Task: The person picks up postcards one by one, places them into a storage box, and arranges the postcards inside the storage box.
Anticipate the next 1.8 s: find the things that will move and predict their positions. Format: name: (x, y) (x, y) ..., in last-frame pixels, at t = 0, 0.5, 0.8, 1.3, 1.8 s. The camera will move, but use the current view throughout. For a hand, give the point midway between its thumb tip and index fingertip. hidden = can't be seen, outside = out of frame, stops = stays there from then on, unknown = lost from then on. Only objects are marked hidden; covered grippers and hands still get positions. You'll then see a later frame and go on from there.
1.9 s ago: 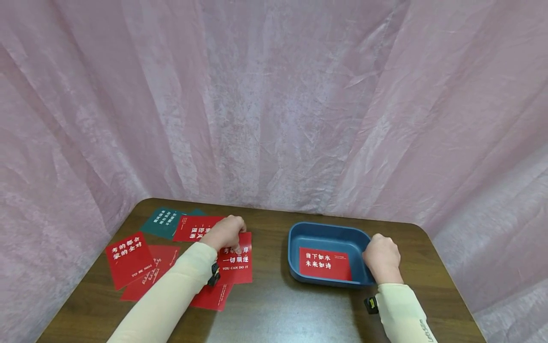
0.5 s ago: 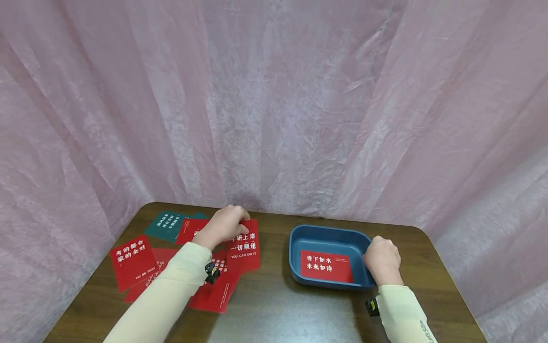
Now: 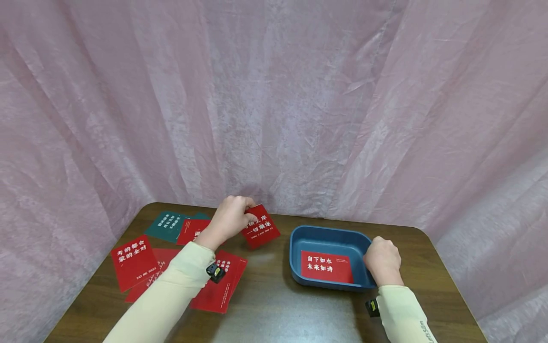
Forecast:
red postcard reading 考研上岸 一切顺遂: (259, 227) (274, 216) (282, 216) (300, 215) (313, 224)
left hand: (254, 215) (262, 208) (270, 204) (284, 206) (296, 215)

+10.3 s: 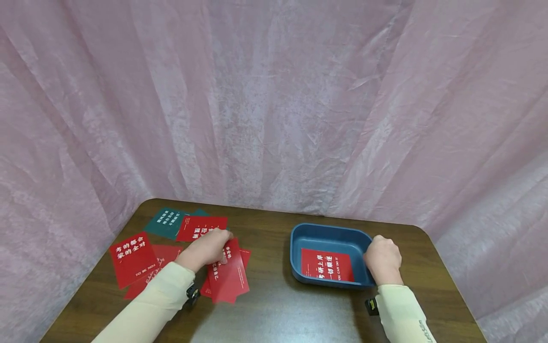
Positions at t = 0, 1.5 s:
red postcard with four lines of small white text: (226, 270) (249, 220)
left hand: (230, 251) (237, 210)

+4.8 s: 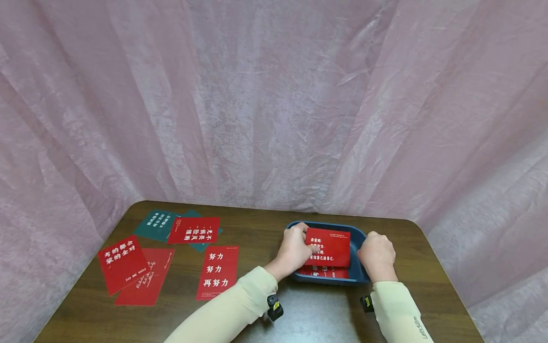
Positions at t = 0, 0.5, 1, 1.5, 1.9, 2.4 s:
red postcard with four lines of small white text: (326, 248) (325, 257) (325, 262) stops
left hand: (313, 239) (312, 245) (309, 252) (308, 257) (308, 258) (303, 245)

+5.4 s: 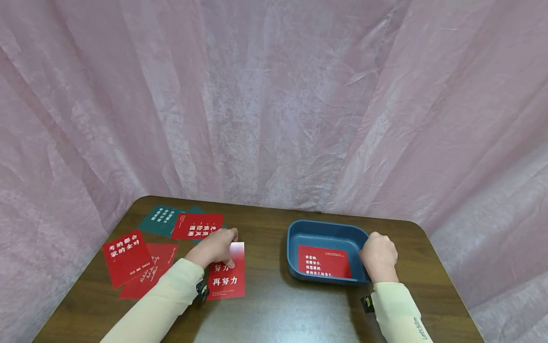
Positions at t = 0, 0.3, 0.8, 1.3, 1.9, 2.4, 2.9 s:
red postcard reading 努力 努力 再努力: (225, 271) (226, 271) (227, 270) (227, 271) (231, 264) (239, 250) (247, 231)
left hand: (235, 252) (235, 251) (234, 251) (230, 251) (234, 241) (240, 230) (241, 219)

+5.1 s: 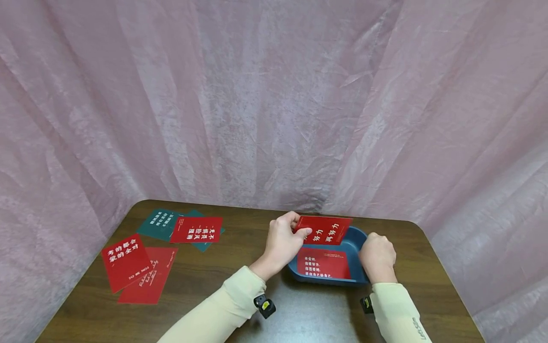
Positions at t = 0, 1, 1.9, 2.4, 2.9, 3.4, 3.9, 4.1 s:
red postcard reading 努力 努力 再努力: (322, 231) (329, 251) (327, 260) (327, 263) stops
left hand: (305, 226) (318, 244) (310, 251) (310, 257) (311, 258) (312, 259) (306, 242) (290, 232)

